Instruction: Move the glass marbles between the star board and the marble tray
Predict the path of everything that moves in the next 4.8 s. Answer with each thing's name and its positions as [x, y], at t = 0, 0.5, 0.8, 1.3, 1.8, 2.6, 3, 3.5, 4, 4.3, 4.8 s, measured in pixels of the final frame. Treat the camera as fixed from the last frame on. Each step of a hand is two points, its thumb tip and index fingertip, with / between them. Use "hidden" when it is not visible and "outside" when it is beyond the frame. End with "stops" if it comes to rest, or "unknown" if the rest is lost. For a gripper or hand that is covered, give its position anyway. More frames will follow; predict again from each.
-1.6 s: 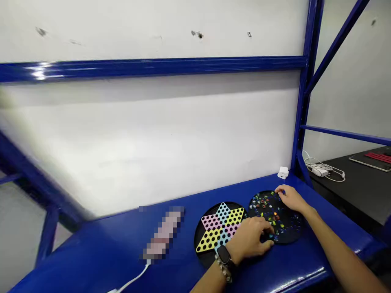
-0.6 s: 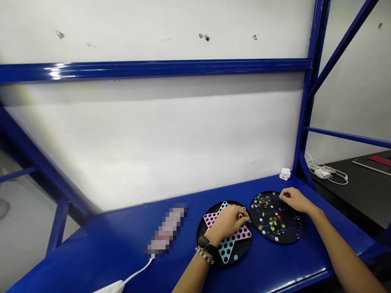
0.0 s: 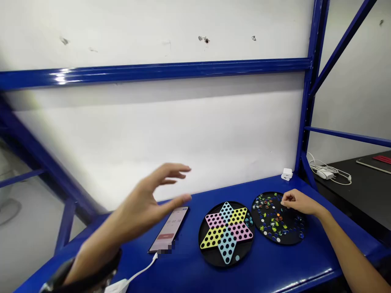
handful of blue glass marbles: hidden hidden hidden hidden [291, 221] [285, 224] [284, 212] [285, 203] [279, 216] [243, 234] [245, 232]
left hand: [191, 195]/[190, 170] [156, 128]/[153, 128] [214, 221]/[213, 216] [228, 242]/[226, 226] [226, 273]/[231, 224] [229, 265]/[230, 224] [228, 265]/[229, 225] [228, 260]/[229, 224] [229, 258]/[229, 224] [229, 255]/[227, 224] [228, 251]/[227, 225]
right hand: [282, 203]/[285, 209] [284, 202]/[283, 204] [282, 212]/[281, 212] [253, 227]/[248, 226] [292, 227]/[291, 224] [299, 240]/[292, 235] [286, 219]/[284, 215] [286, 204]/[287, 207] [277, 221]/[281, 222] [244, 239]/[242, 238] [246, 231]/[240, 231]

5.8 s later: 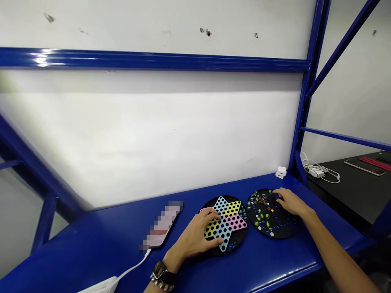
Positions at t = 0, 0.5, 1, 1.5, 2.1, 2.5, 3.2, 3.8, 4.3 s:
handful of blue glass marbles: [278, 197] [278, 195] [266, 200] [256, 205] [234, 235] hidden hidden hidden hidden
left hand: [223, 241]/[222, 220] [222, 239]/[222, 221] [222, 237]/[222, 221] [221, 235]/[221, 221] [220, 234]/[221, 221] [220, 234]/[220, 223] stops
right hand: [278, 199]/[273, 195] [274, 195]/[274, 195] [263, 195]/[264, 201] [254, 204]/[256, 207] [234, 241]/[232, 238] [239, 211]/[236, 212] [247, 195]/[249, 198] [246, 199]/[249, 204] [258, 209]/[261, 209]

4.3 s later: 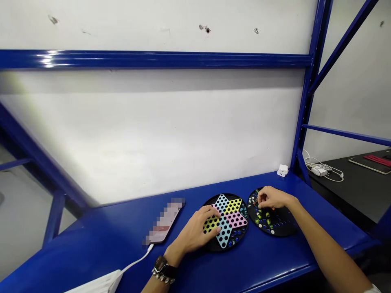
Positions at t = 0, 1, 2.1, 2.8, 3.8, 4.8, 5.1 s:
handful of yellow glass marbles: [261, 202] [256, 201] [253, 209] [239, 191] [255, 215] [247, 193] [264, 209]
right hand: [259, 207]/[261, 207] [258, 207]/[254, 202] [255, 218]/[251, 213] [235, 193]/[235, 193] [260, 227]/[257, 220] [244, 195]/[247, 198] [268, 225]/[266, 211]

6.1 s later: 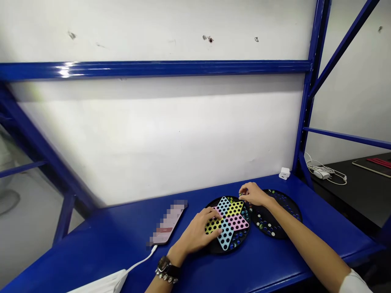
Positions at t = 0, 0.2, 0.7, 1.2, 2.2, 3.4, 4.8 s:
handful of yellow glass marbles: [243, 195] [235, 199] stops
handful of orange glass marbles: hidden hidden [264, 197] [267, 196] [217, 200] hidden hidden
left hand: [222, 230]/[222, 221] [222, 230]/[222, 221] [222, 230]/[222, 222] [221, 229]/[221, 221] [220, 224]/[219, 220] [219, 226]/[219, 222] [221, 224]/[222, 211]
right hand: [239, 199]/[240, 197] [232, 202]/[233, 201] [260, 182]/[261, 187] [266, 205]/[266, 200] [218, 204]/[214, 204] [258, 213]/[256, 211] [251, 196]/[251, 198]

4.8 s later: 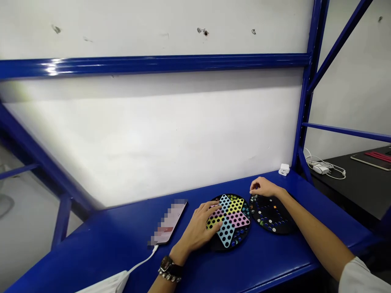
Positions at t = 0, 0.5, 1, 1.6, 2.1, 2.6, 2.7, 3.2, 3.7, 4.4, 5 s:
handful of white glass marbles: hidden hidden [254, 192] [253, 206] [265, 219] [265, 222] [262, 218] [212, 199] [214, 200] hidden hidden
left hand: [222, 221]/[223, 208] [220, 218]/[219, 203] [218, 217]/[220, 208] [218, 217]/[219, 208] [217, 218]/[219, 208] [217, 218]/[218, 208] [216, 216]/[218, 207] [211, 209]/[212, 204] [212, 212]/[214, 204] [212, 212]/[214, 209] [213, 214]/[214, 210]
right hand: [251, 193]/[252, 194] [254, 192]/[254, 194] [253, 195]/[253, 195] [253, 214]/[254, 209] [270, 230]/[266, 222] [270, 238]/[269, 226] [263, 228]/[262, 221] [210, 203]/[211, 203] [213, 203]/[213, 206] [256, 195]/[254, 191] [258, 195]/[259, 192]

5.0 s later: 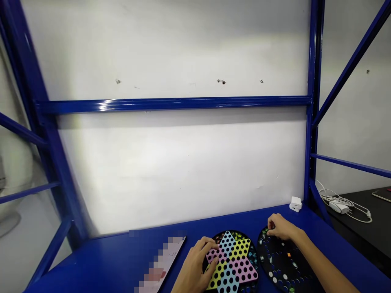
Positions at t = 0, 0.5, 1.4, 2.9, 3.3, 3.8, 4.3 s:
handful of green glass marbles: [269, 229] [268, 224] [256, 227] outside outside stops
left hand: [217, 257]/[219, 252] [216, 257]/[219, 253] [210, 248]/[212, 250] [212, 248]/[215, 248] [214, 251]/[217, 250] [231, 289]/outside [223, 266]/[215, 279]
right hand: [269, 234]/[271, 231] [265, 225]/[266, 226] [253, 228]/[252, 226] outside [241, 246]/[240, 245] [290, 212]/[292, 212] [288, 221]/[287, 221]

